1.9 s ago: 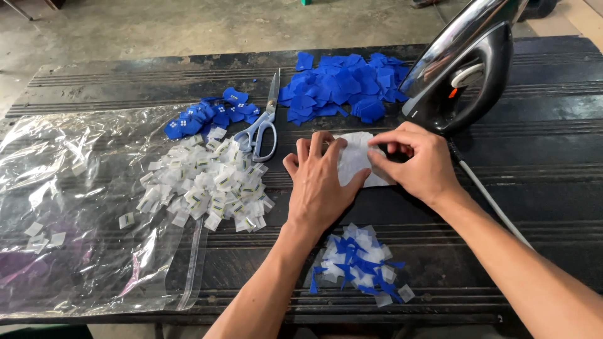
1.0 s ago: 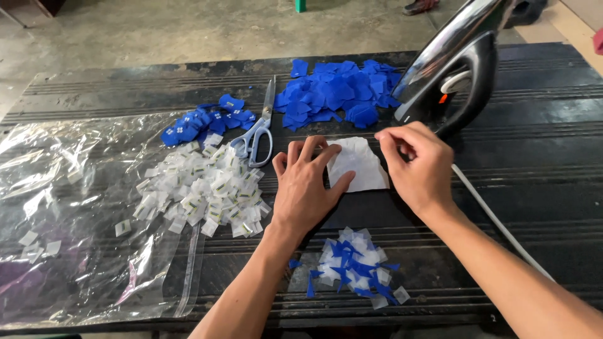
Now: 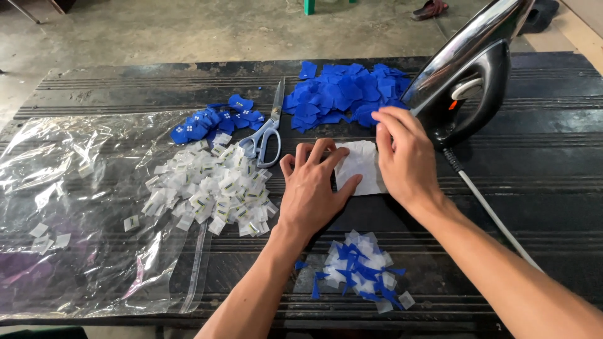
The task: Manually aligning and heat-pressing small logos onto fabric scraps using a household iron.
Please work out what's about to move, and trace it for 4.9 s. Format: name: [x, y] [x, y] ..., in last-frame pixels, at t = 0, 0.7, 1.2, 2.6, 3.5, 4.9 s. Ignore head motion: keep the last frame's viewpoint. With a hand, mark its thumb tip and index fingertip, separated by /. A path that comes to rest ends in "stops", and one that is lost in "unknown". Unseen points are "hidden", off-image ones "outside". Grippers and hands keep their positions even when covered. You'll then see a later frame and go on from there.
black and chrome clothes iron: [464, 78] [464, 78] [468, 74] [447, 175] [449, 176] [469, 95]
right hand: [379, 127]/[371, 115] [508, 110]/[512, 129] [491, 92]/[476, 107] [407, 143]/[470, 154] [406, 145]/[464, 159] [508, 39]/[506, 88]

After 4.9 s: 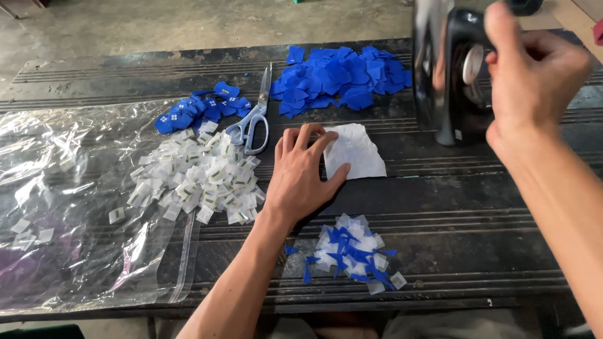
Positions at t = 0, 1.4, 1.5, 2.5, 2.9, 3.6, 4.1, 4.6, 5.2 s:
black and chrome clothes iron: [457, 71] [448, 56] stops
white pressing paper sheet: [353, 153] [353, 153] [353, 153] [353, 153] [353, 150] [350, 139] [349, 133] [350, 132] [356, 128]
left hand: [348, 165]/[335, 137] [347, 167]/[336, 144] [348, 168]/[335, 144] [358, 187]/[349, 157] [356, 181]/[351, 160] [338, 148]/[339, 146] [332, 142]/[332, 140] [337, 134]/[334, 131] [344, 120]/[343, 115]
right hand: [495, 7]/[493, 60] [405, 124]/[413, 133] [382, 140]/[385, 146] [385, 143]/[386, 141] [390, 141]/[391, 140] [383, 147]/[379, 149] [363, 155]/[354, 153] stops

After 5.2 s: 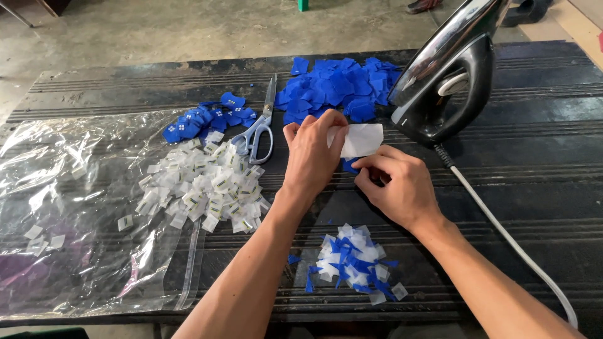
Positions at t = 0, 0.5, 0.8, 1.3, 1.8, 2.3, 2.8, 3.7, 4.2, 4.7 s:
white pressing paper sheet: [358, 140] [361, 136] [354, 130] [315, 150] [293, 144] [285, 149] stops
left hand: [346, 133]/[346, 128] [349, 127]/[349, 123] [343, 123]/[342, 117] [323, 171]/[327, 167] [307, 162]/[298, 158] [308, 157]/[298, 149] [351, 165]/[351, 137] [351, 168]/[350, 127] [349, 162]/[337, 123] [345, 161]/[332, 122]
right hand: [363, 168]/[357, 167] [363, 169]/[357, 166] [364, 167]/[357, 165] [363, 168]/[356, 168] [360, 168]/[353, 169] [353, 165]/[353, 160] [353, 167]/[355, 159] [359, 166]/[361, 152] [358, 163]/[361, 146] [360, 161]/[362, 153]

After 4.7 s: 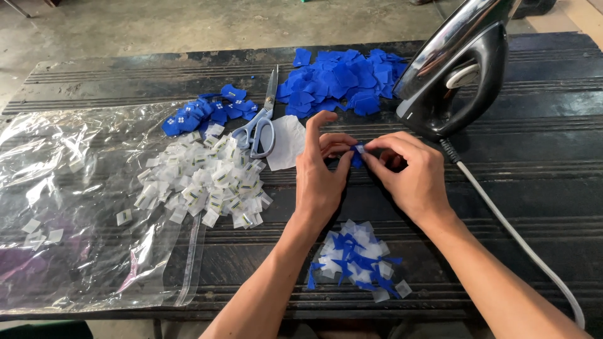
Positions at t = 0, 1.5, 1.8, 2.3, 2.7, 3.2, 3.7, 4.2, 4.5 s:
blue fabric scrap with white logo: [358, 155] [347, 146] [337, 136] hidden hidden hidden hidden hidden hidden
small translucent logo transfer film: [361, 149] [361, 237] hidden hidden hidden hidden hidden hidden hidden
left hand: [349, 155]/[336, 114] [337, 148]/[316, 119] [326, 141]/[300, 116] [238, 110]/[205, 92] [312, 128]/[319, 118] [326, 145]/[336, 131] [331, 146]/[343, 130] [332, 145]/[342, 129] [336, 146]/[346, 133]
right hand: [365, 156]/[366, 147] [358, 241]/[357, 227] [358, 178]/[373, 190] [363, 169]/[375, 192] [363, 166]/[371, 187] [359, 168]/[371, 189] [358, 170]/[372, 189] [357, 169]/[371, 187] [362, 157]/[364, 161]

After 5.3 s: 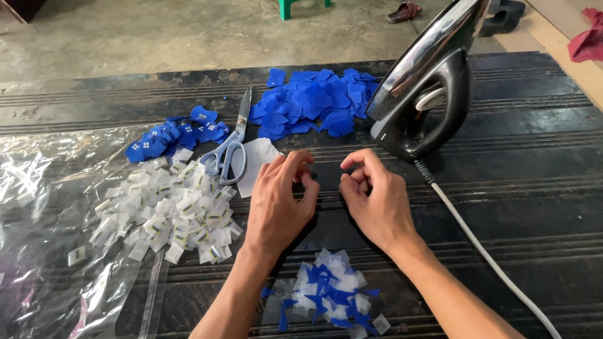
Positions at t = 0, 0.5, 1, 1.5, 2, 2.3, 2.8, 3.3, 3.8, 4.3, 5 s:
plain blue fabric scrap: hidden hidden [338, 129] [335, 122] [324, 153] [325, 178] [327, 177] [329, 177] [327, 180] [323, 180] [284, 178]
left hand: [305, 176]/[314, 161] [303, 176]/[312, 161] [305, 179]/[315, 164] [301, 177]/[310, 162] [298, 178]/[308, 162] [310, 190]/[323, 184] [311, 191]/[325, 188] [299, 189]/[325, 189] [295, 188]/[322, 191] [295, 188]/[323, 184] [261, 177]/[281, 171]
right hand: [347, 181]/[344, 171] [348, 180]/[346, 170] [332, 142]/[336, 126] [339, 126]/[335, 122] [331, 161]/[325, 155] [335, 188]/[332, 183] [332, 186]/[333, 173] [331, 188]/[332, 171] [331, 187]/[330, 172] [331, 186]/[330, 171] [333, 182]/[332, 172]

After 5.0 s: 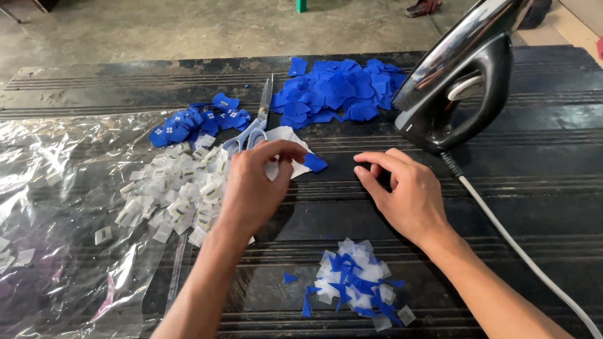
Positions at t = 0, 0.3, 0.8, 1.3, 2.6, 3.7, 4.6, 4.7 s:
plain blue fabric scrap: [315, 163] [344, 177] [355, 175] stops
small translucent logo transfer film: hidden hidden hidden hidden [252, 164] [358, 161] stops
left hand: [288, 163]/[309, 157] [325, 188]/[344, 181] [285, 167]/[306, 158] [216, 183]/[207, 165] [252, 163]/[255, 155] [356, 165]/[356, 152] stops

